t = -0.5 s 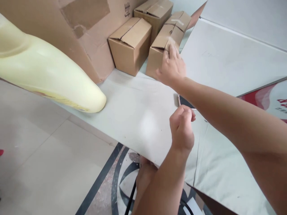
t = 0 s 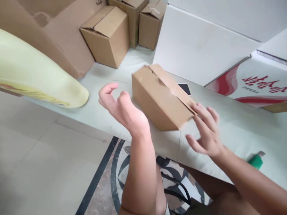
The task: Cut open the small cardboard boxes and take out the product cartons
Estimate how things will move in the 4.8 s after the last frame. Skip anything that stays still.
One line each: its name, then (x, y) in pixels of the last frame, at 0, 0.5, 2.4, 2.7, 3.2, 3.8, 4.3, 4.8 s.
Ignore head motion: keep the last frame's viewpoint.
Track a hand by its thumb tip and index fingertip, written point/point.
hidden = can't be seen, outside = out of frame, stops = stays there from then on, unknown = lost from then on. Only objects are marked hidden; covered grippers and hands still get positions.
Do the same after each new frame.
small brown cardboard box: (162, 97) (230, 134) (261, 153) (261, 153) (259, 152) (258, 151) (255, 150) (253, 149)
green utility knife: (256, 161) (256, 161) hidden outside outside outside outside outside
left hand: (122, 94)/(121, 90) (229, 119)/(228, 116) (262, 145)/(257, 134) (260, 144)/(258, 134) (258, 144)/(258, 134) (258, 144)/(258, 134) (257, 143)/(259, 134) (259, 143)/(258, 134)
right hand: (186, 135)/(194, 116) (268, 161)/(266, 140) unknown

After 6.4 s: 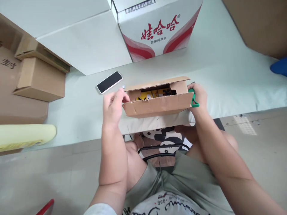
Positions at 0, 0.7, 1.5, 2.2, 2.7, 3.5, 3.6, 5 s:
small brown cardboard box: (157, 99) (159, 96) (168, 94) (175, 110) (172, 109) (170, 103) (171, 103) (163, 100)
yellow product carton: (152, 94) (152, 94) (152, 94) (152, 94) (161, 108) (140, 113) (139, 114) (144, 105)
left hand: (121, 85)/(127, 102) (133, 110)/(145, 106) (140, 101)/(136, 95) (138, 132)/(144, 106) (137, 132)/(142, 107) (137, 126)/(137, 98) (137, 126)/(138, 97) (135, 122)/(137, 96)
right hand: (184, 93)/(184, 90) (191, 94)/(189, 85) (209, 102)/(199, 96) (194, 121)/(190, 118) (162, 109)/(178, 110) (161, 120)/(166, 108) (152, 130)/(157, 114) (149, 116)/(157, 108)

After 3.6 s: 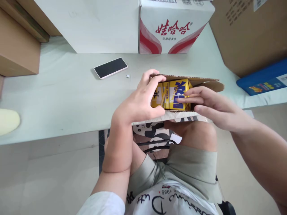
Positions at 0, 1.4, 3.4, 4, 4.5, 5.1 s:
small brown cardboard box: (185, 94) (178, 91) (158, 81) (161, 77) stops
yellow product carton: (171, 95) (168, 90) hidden outside outside outside
left hand: (160, 110)/(167, 81) (161, 105)/(167, 80) (151, 96)/(138, 57) unknown
right hand: (194, 106)/(186, 97) (175, 100)/(183, 93) unknown

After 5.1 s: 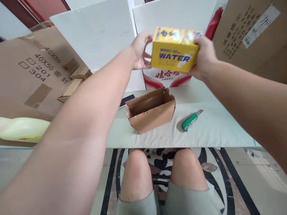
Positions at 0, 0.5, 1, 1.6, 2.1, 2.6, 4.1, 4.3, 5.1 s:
small brown cardboard box: (151, 110) (151, 110) (161, 102) (164, 95) (156, 95) (188, 95) (175, 66) (166, 70) hidden
yellow product carton: (175, 50) (227, 91) (205, 79) (198, 68) (177, 73) (177, 73) hidden hidden hidden
left hand: (155, 39)/(156, 45) (131, 108)/(133, 99) (144, 107)/(144, 109) (149, 105)/(144, 108) (143, 110)/(137, 111) (139, 110)/(139, 102) (149, 112)/(145, 112) (146, 110)/(144, 111) (99, 109)/(99, 115)
right hand: (194, 44)/(185, 46) (233, 92)/(247, 86) (205, 79)/(215, 82) (192, 68)/(198, 70) (192, 92)/(190, 95) (211, 119)/(227, 107) (196, 77)/(219, 65) unknown

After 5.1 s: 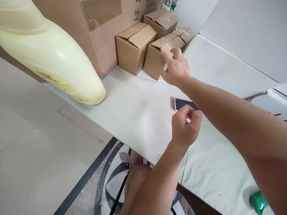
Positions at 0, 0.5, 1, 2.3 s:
green utility knife: (259, 202) (259, 202) (259, 202) outside
small brown cardboard box: (161, 55) (164, 56) (162, 82) (254, 192)
left hand: (201, 111)/(195, 121) (193, 111)/(190, 121) (177, 112)/(181, 121) (268, 167)/(260, 160)
right hand: (161, 73)/(161, 55) (159, 70)/(165, 55) (176, 115)/(179, 93) outside

